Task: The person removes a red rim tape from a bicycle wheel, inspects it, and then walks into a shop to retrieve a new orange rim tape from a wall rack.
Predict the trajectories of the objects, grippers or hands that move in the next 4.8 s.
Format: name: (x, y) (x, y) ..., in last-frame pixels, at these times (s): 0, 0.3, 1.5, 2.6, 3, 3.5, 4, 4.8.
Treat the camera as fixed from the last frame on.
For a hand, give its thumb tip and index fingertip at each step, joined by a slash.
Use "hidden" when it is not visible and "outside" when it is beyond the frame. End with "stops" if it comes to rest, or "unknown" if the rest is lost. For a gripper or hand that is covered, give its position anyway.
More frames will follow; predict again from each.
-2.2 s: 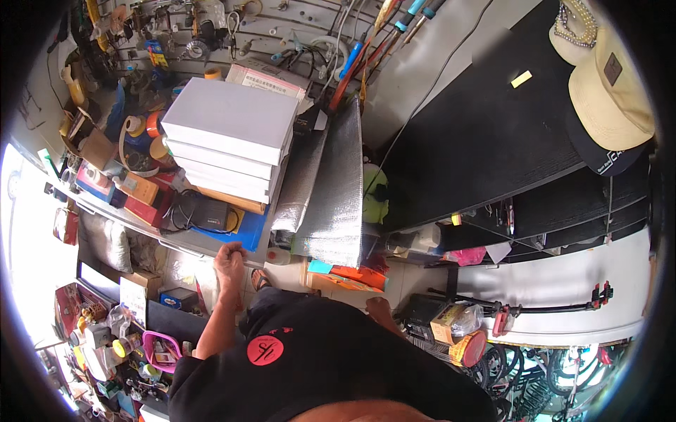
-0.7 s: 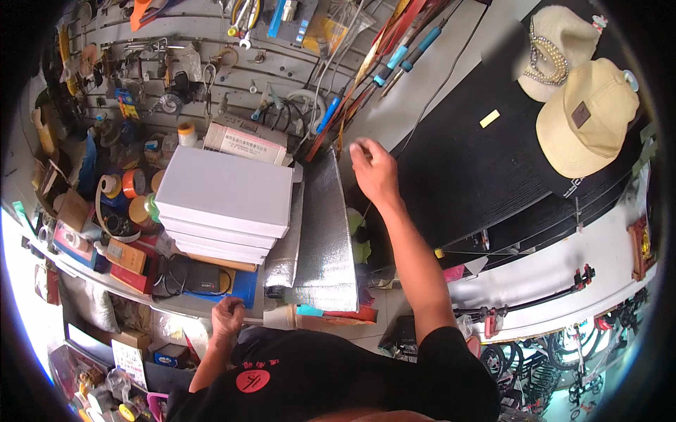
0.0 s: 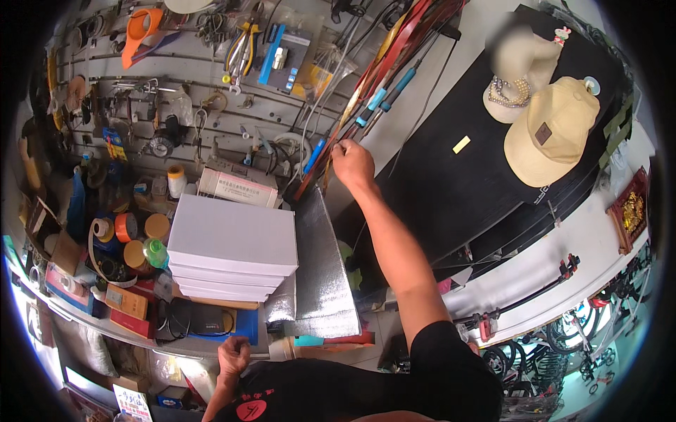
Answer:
yellowed cream rim tape: (352, 105) (355, 100) (443, 225) (359, 185) (351, 105) stops
orange rim tape: (338, 127) (338, 127) (338, 127) (338, 127) (338, 137) (346, 177) (365, 184) (512, 253)
right hand: (335, 144)/(341, 149) (333, 140)/(338, 146) (496, 189)/(467, 185) (338, 172)/(333, 170) (321, 150)/(322, 161) (327, 199)/(330, 199) (348, 211)/(340, 205) (505, 275)/(501, 252)

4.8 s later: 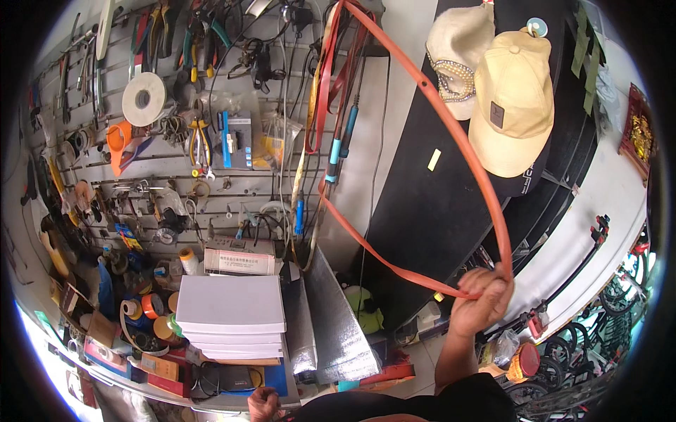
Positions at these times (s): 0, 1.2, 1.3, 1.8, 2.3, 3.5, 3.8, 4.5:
orange rim tape: (501, 264) (323, 141) stops
red rim tape: (325, 84) (326, 75) (325, 75) (378, 42) (462, 56) (426, 249) (449, 258) (445, 304)
left hand: (272, 394)/(273, 391) (274, 397)/(271, 392) (277, 395)/(274, 391) (276, 397)/(277, 395) (275, 393)/(276, 390) (385, 284)/(358, 250) (360, 295)/(355, 290) (379, 269)/(384, 252)
right hand: (503, 287)/(496, 263) (337, 29)/(347, 41) (338, 27)/(344, 39) outside outside (450, 175)/(434, 155) (453, 215)/(444, 200) (443, 283)/(438, 278)

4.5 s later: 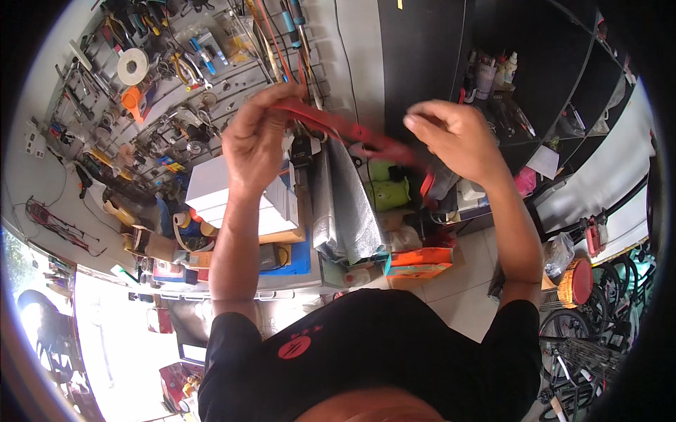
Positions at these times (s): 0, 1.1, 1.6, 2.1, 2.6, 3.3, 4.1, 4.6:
red rim tape: (354, 131) (323, 147) (363, 112) (365, 106) (363, 113) (367, 147) (449, 215) (326, 222)
left hand: (284, 104)/(291, 87) (250, 132)/(251, 117) (189, 118)/(188, 106) (189, 117)/(187, 111) (186, 129)/(180, 125) (197, 174)/(200, 161) (333, 254)/(338, 244) (344, 250)/(348, 213)
right hand: (414, 123)/(413, 119) (386, 165)/(383, 185) (563, 113)/(567, 145) (548, 98)/(558, 127) (540, 104)/(552, 128) (607, 88)/(600, 95) (609, 85)/(594, 92) (318, 212)/(317, 208)

